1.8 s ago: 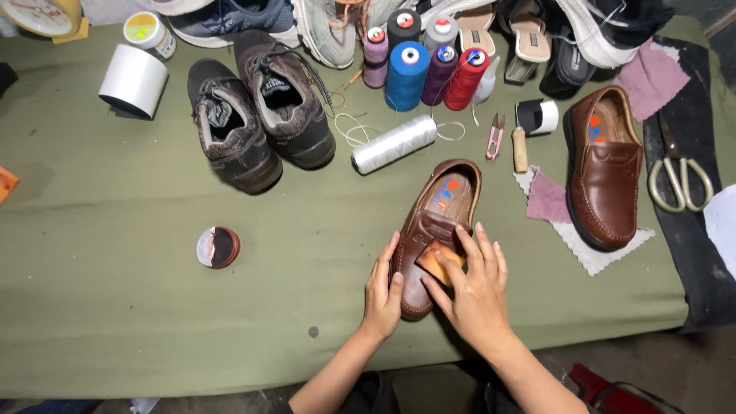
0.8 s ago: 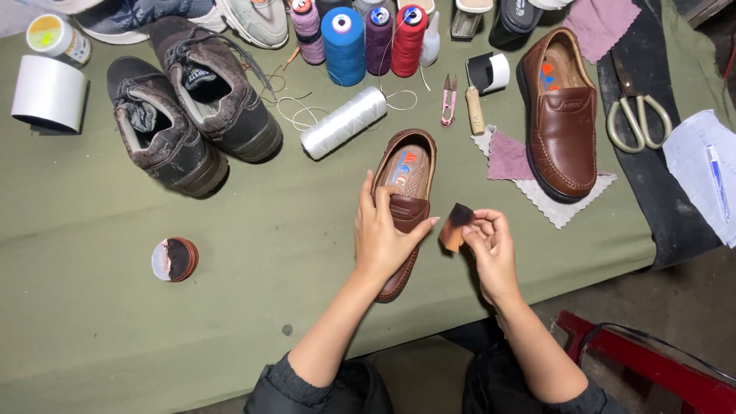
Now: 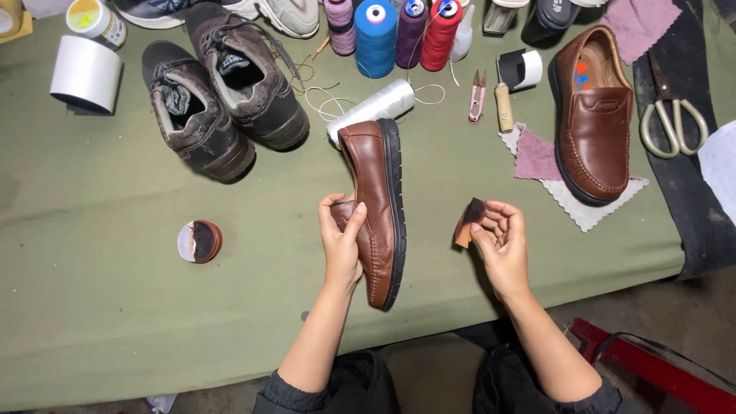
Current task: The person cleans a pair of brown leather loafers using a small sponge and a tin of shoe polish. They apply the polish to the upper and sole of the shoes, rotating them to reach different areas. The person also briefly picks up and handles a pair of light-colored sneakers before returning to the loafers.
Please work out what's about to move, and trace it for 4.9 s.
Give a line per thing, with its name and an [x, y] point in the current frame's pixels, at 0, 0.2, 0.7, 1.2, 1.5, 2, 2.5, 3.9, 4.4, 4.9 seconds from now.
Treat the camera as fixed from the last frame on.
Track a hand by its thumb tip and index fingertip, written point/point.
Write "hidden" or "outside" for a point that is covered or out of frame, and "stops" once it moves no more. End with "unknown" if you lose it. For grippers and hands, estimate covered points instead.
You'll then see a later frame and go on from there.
brown leather loafer: [376, 210] [368, 212] [416, 222] [475, 208] [474, 213] [456, 217] [439, 225] [384, 211] stops
small polish-stained orange sponge: [468, 223] [472, 213] [466, 200] hidden hidden hidden hidden [459, 196] [415, 168] [385, 163]
left hand: [359, 207]/[339, 199] [353, 208]/[336, 200] [405, 235]/[366, 202] [456, 286]/[400, 196] [454, 275]/[418, 210] [436, 257]/[413, 222] [424, 248]/[402, 204] [364, 202]/[374, 205] [357, 205]/[375, 202] [363, 206]/[376, 200]
right hand: [473, 226]/[491, 204] [470, 222]/[493, 198] [431, 234]/[438, 197] [465, 235]/[452, 215] [458, 242]/[450, 221] [446, 243]/[442, 216] [433, 236]/[426, 216] [449, 212]/[463, 175] [411, 181]/[412, 156] [385, 182]/[377, 168]

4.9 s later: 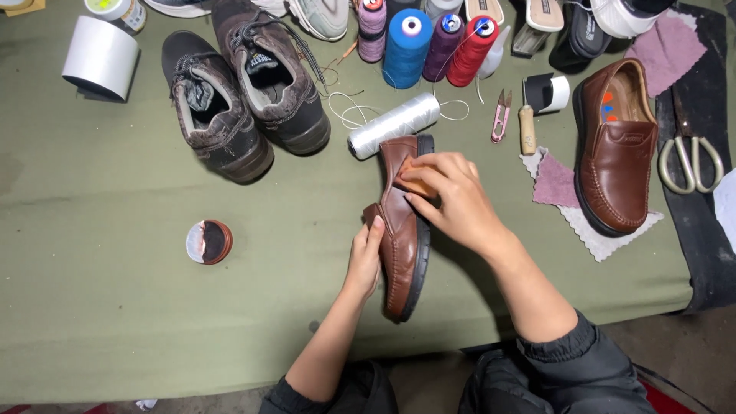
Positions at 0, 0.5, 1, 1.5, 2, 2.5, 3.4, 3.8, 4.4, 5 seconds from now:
brown leather loafer: [403, 224] [405, 227] [402, 227] [404, 223] [405, 223] [416, 222] [448, 230] stops
small polish-stained orange sponge: [413, 178] [417, 176] [411, 220] [420, 241] [428, 218] [442, 236] [494, 260] [490, 273] [485, 273] [510, 237]
left hand: [380, 218]/[392, 211] [381, 219]/[391, 213] [381, 220]/[391, 214] [380, 219]/[390, 211] [386, 217]/[392, 209] [408, 214]/[403, 212] [446, 224]/[427, 217] stops
right hand: [409, 197]/[403, 182] [422, 198]/[406, 182] [424, 234]/[404, 226] [433, 250]/[418, 252] [442, 230]/[422, 226] [442, 255]/[438, 252] [472, 260]/[475, 260] [468, 269]/[472, 269] [464, 267]/[467, 267] [486, 238]/[491, 238]

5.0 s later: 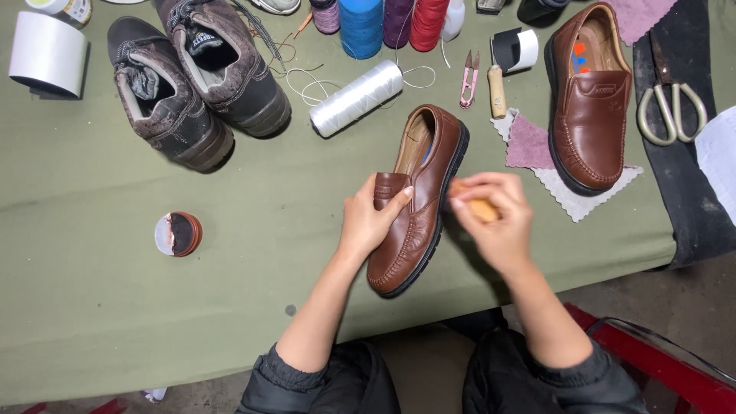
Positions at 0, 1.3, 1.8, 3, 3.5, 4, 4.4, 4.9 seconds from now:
brown leather loafer: [417, 199] [385, 221] [379, 224] [375, 288] [380, 207] [377, 169] [378, 170] [379, 162]
small polish-stained orange sponge: [475, 202] hidden hidden hidden [483, 215] [463, 206] [395, 195] [385, 194]
left hand: [412, 192]/[396, 185] [389, 251]/[369, 192] [336, 270]/[300, 235] [288, 245]/[362, 241] [324, 196]/[376, 189] [335, 168]/[374, 161] [340, 167]/[378, 162] [342, 166]/[380, 158]
right hand: [452, 206]/[457, 206] [448, 250]/[454, 171] [437, 244]/[414, 171] [428, 259]/[410, 238] [494, 197]/[506, 169] [457, 221]/[464, 195] [388, 212]/[378, 192] [380, 215]/[369, 192]

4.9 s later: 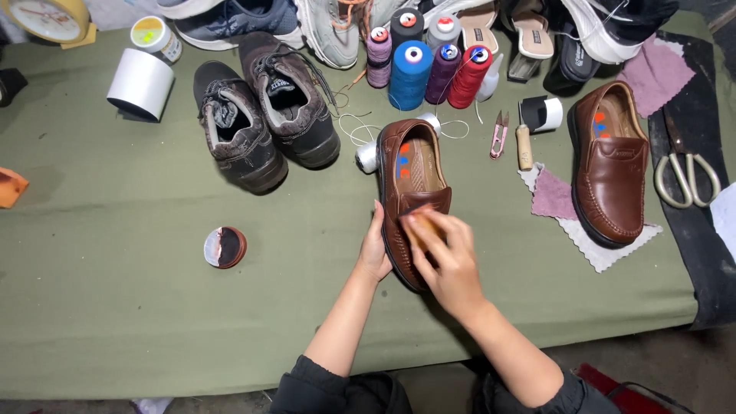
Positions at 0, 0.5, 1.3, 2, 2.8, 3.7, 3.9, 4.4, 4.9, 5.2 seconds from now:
brown leather loafer: [414, 198] [414, 204] [416, 208] [416, 208] [416, 210] [415, 214] [417, 209] [418, 202] [421, 198] [420, 205]
small polish-stained orange sponge: [422, 225] [419, 224] [509, 241] [495, 249] [453, 278] [467, 248] [439, 239] [423, 244] [425, 235] [448, 252]
right hand: [415, 244]/[409, 221] [412, 243]/[403, 220] [510, 256]/[510, 225] [500, 253]/[496, 239] [466, 292]/[455, 289] [457, 261]/[465, 228] [433, 248]/[436, 224] [419, 251]/[417, 234] [420, 241]/[421, 219] [438, 261]/[443, 234]

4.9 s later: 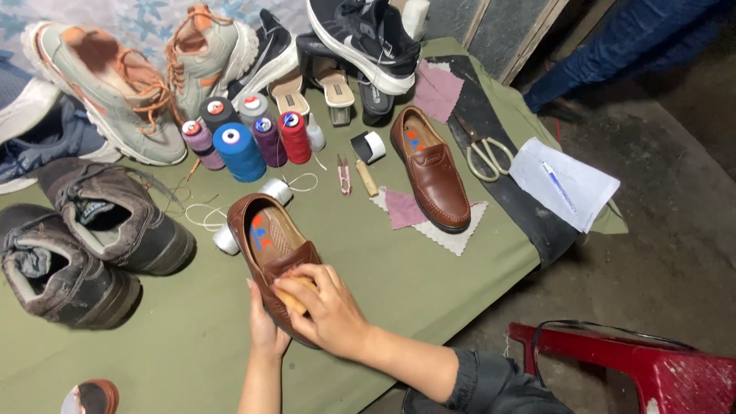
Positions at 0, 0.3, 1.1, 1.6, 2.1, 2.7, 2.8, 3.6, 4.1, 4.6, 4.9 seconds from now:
brown leather loafer: [277, 262] [283, 266] [279, 268] [281, 272] [288, 268] [262, 277] stops
small polish-stained orange sponge: [291, 296] [322, 300] [302, 278] [362, 231] [359, 253] [360, 248] [363, 245] [247, 338] [252, 339] [251, 345] [259, 343]
round tin of shoe polish: [90, 399] [90, 399] [90, 399] [90, 399] [90, 399] [90, 399] [90, 399] [215, 346] [231, 342] [229, 347] [247, 338]
left hand: [252, 279]/[286, 261] [257, 276]/[289, 260] [254, 275]/[284, 261] [254, 276]/[285, 261] [260, 278]/[283, 261] [122, 400]/outside [132, 404]/outside [237, 371]/[178, 361] [246, 348]/[191, 347] [245, 369]/[201, 359] [267, 348]/[207, 342]
right hand: [290, 302]/[281, 283] [317, 312]/[310, 286] [304, 293]/[295, 278] [358, 242]/[358, 225] [357, 263]/[357, 247] [361, 255]/[364, 243] [365, 254]/[367, 242] [264, 358]/[246, 346] [268, 352]/[250, 353] [266, 362]/[245, 363] [281, 346]/[258, 349]

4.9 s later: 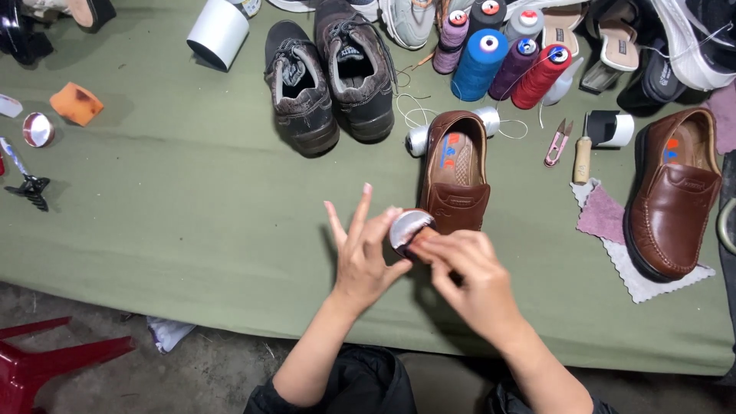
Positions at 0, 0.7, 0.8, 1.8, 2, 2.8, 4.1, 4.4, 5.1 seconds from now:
brown leather loafer: [455, 187] [455, 187] [455, 187] [463, 177] [454, 174] [456, 165] stops
small polish-stained orange sponge: [422, 243] [517, 239] [513, 236] [496, 218] [492, 213] [458, 191] [474, 197] [458, 210] [448, 192]
round tin of shoe polish: [412, 232] [283, 184] stops
left hand: [417, 251]/[393, 213] [349, 205]/[325, 184] [365, 206]/[346, 184] [416, 181]/[446, 184] [408, 180]/[439, 179] stops
right hand: [436, 259]/[421, 247] [538, 247]/[528, 233] [533, 244]/[525, 232] [513, 222]/[503, 211] [512, 219]/[496, 198] [452, 210]/[451, 196] [462, 216]/[463, 198] [452, 224]/[450, 207] [442, 210]/[439, 193]

